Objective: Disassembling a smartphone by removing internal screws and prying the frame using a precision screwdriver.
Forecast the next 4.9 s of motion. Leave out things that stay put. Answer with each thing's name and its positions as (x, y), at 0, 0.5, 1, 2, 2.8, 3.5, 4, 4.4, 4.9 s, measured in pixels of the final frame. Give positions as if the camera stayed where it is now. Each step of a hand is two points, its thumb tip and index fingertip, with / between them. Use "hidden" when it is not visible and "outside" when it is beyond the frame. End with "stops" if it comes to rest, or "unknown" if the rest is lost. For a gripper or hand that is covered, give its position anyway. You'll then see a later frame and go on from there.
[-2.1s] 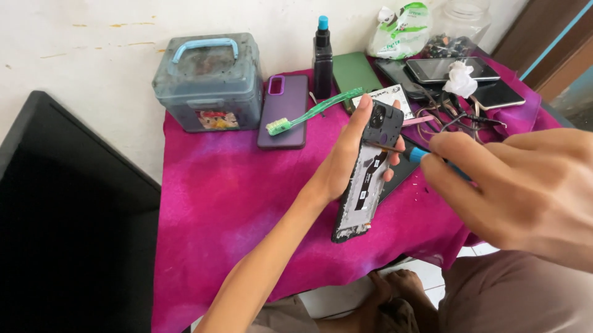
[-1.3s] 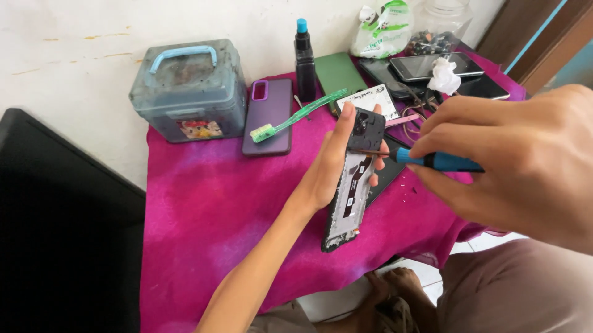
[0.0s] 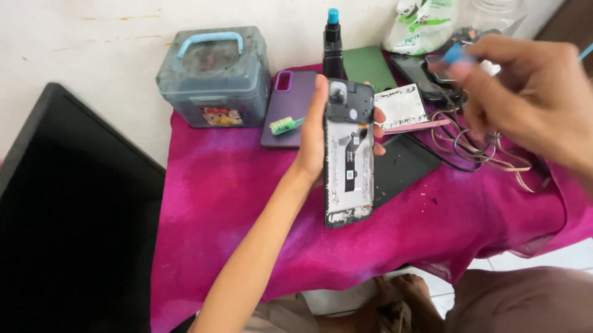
opened black smartphone: (349, 154) (337, 143) (378, 72) (354, 88) stops
blue precision screwdriver: (454, 57) (410, 141) (426, 99) (459, 112) (424, 144) (425, 136) (434, 120) (431, 120) (427, 129)
left hand: (319, 80)/(372, 92) (279, 80)/(346, 67) (386, 120)/(374, 98) (368, 131)/(359, 104) (375, 131)/(367, 107) (375, 133)/(365, 106) (378, 132)/(366, 106) stops
right hand: (450, 67)/(435, 74) (374, 185)/(385, 189) (388, 127)/(398, 131) (431, 131)/(432, 121) (401, 164)/(391, 153) (405, 151)/(396, 139) (407, 147)/(402, 108) (405, 146)/(401, 101) (400, 153)/(395, 102)

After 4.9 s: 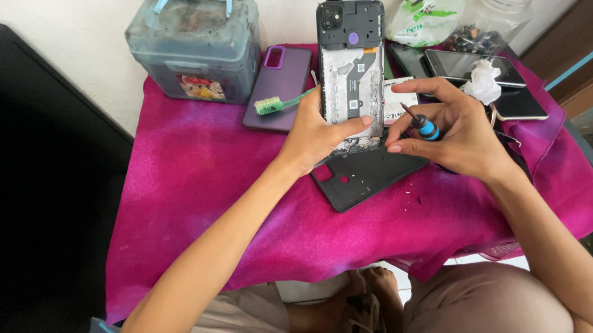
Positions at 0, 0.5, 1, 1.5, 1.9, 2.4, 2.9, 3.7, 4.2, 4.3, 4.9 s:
opened black smartphone: (351, 77) (351, 77) (346, 69) (348, 68) (347, 72) (347, 73) (352, 81) (350, 87) (352, 93) stops
blue precision screwdriver: (423, 126) (419, 135) (422, 133) (424, 132) (424, 126) (408, 129) (395, 122) (404, 114) (410, 112) (412, 113) (415, 111)
left hand: (372, 120)/(363, 91) (370, 117)/(364, 91) (369, 120)/(361, 83) (371, 115)/(360, 79) (372, 114)/(360, 81) (370, 118)/(360, 79) (374, 126)/(367, 87) (374, 124)/(368, 93) (377, 121)/(375, 96) stops
right hand: (391, 148)/(393, 92) (386, 158)/(388, 100) (389, 143)/(403, 98) (395, 134)/(422, 94) (392, 131)/(425, 88) (389, 135)/(409, 84) (385, 142)/(384, 87) (391, 137)/(389, 83) (400, 134)/(395, 82) (400, 136)/(399, 84) (402, 137)/(396, 72)

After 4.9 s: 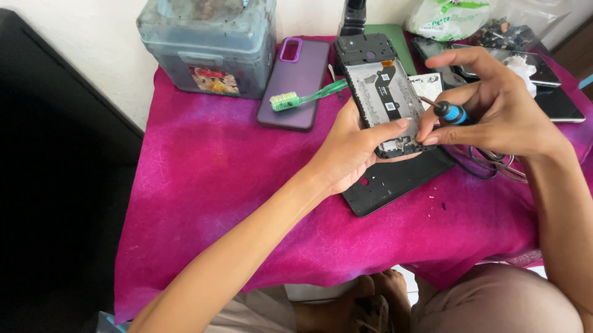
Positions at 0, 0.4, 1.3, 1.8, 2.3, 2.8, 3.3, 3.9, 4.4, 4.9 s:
opened black smartphone: (380, 94) (380, 95) (388, 99) (394, 103) (398, 106) (399, 107) (400, 105) (403, 108) (407, 111) (411, 110)
blue precision screwdriver: (448, 112) (448, 108) (470, 149) (475, 165) (489, 179) (483, 181) (483, 182) (486, 183) (491, 182) (493, 183)
left hand: (408, 123)/(404, 96) (415, 135)/(409, 102) (415, 157)/(397, 112) (421, 163)/(407, 115) (420, 166)/(408, 118) (421, 169)/(407, 120) (421, 171)/(409, 122) (425, 173)/(411, 122) (425, 176)/(412, 122) (434, 174)/(418, 121)
right hand: (432, 140)/(429, 69) (429, 139)/(417, 74) (479, 155)/(465, 139) (472, 182)/(464, 135) (470, 184)/(455, 139) (460, 183)/(441, 149) (459, 184)/(440, 152) (460, 187)/(443, 155) (462, 186)/(435, 166) (463, 186)/(438, 167)

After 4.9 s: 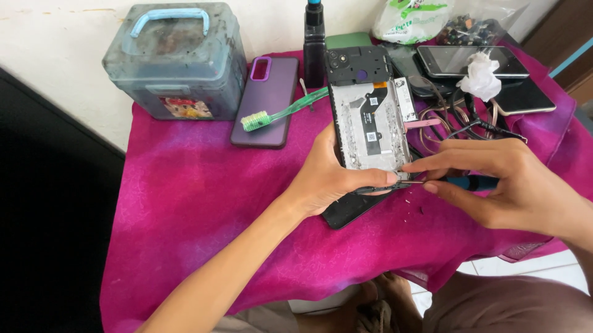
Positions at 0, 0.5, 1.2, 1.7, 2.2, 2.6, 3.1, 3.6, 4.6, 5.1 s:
opened black smartphone: (370, 117) (366, 120) (346, 112) (343, 106) (347, 106) (352, 110) (352, 113) stops
blue precision screwdriver: (454, 183) (458, 184) (463, 201) (433, 212) (424, 211) (446, 171) (442, 166) (446, 168) (449, 181) (453, 185)
left hand: (395, 179)/(380, 127) (392, 179)/(377, 131) (379, 163)/(358, 118) (375, 158)/(357, 115) (380, 161)/(362, 112) (379, 167)/(366, 120) (384, 166)/(371, 117) (387, 168)/(372, 120) (386, 167)/(371, 124) (383, 165)/(369, 120)
right hand: (427, 188)/(401, 171) (429, 191)/(403, 167) (415, 229)/(415, 222) (402, 224)/(396, 221) (397, 220)/(394, 217) (408, 177)/(398, 170) (403, 168)/(392, 163) (407, 166)/(397, 160) (416, 174)/(399, 167) (421, 167)/(398, 163)

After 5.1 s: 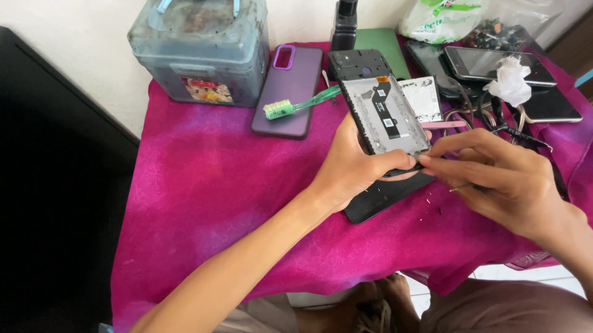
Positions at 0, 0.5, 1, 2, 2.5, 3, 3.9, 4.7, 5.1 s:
opened black smartphone: (382, 110) (386, 110) (395, 114) (392, 115) (391, 116) (388, 115) (392, 115) (382, 115) (384, 112)
blue precision screwdriver: (482, 188) (485, 174) (476, 176) (496, 170) (491, 171) (486, 185) (504, 189) (484, 167) (485, 166)
left hand: (411, 162)/(398, 116) (417, 169)/(400, 119) (423, 176)/(415, 130) (420, 173)/(403, 124) (420, 176)/(408, 130) (418, 173)/(404, 126) stops
right hand: (448, 167)/(425, 161) (441, 173)/(429, 168) (434, 188)/(428, 180) (441, 185)/(435, 164) (436, 187)/(432, 173) (444, 182)/(430, 169) (442, 188)/(439, 172) (433, 172)/(431, 165) (435, 174)/(432, 166)

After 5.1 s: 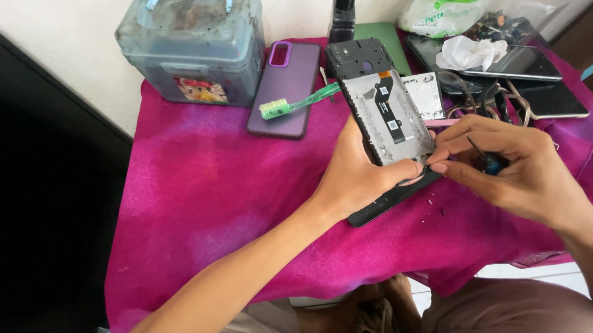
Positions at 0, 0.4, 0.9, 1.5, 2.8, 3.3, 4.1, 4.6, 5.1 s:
blue precision screwdriver: (488, 161) (491, 162) (490, 179) (485, 193) (487, 207) (489, 205) (507, 184) (511, 165) (489, 152)
left hand: (419, 167)/(400, 119) (421, 168)/(402, 121) (419, 168)/(401, 119) (419, 169)/(402, 119) (423, 170)/(404, 123) (427, 169)/(406, 127) (430, 168)/(410, 126) (426, 165)/(410, 128) (420, 169)/(405, 124)
right hand: (437, 169)/(434, 162) (436, 170)/(429, 159) (438, 168)/(432, 161) (452, 164)/(433, 165) (470, 199)/(440, 170) (450, 178)/(433, 171) (439, 185)/(436, 161) (470, 166)/(468, 149) (489, 126)/(484, 107)

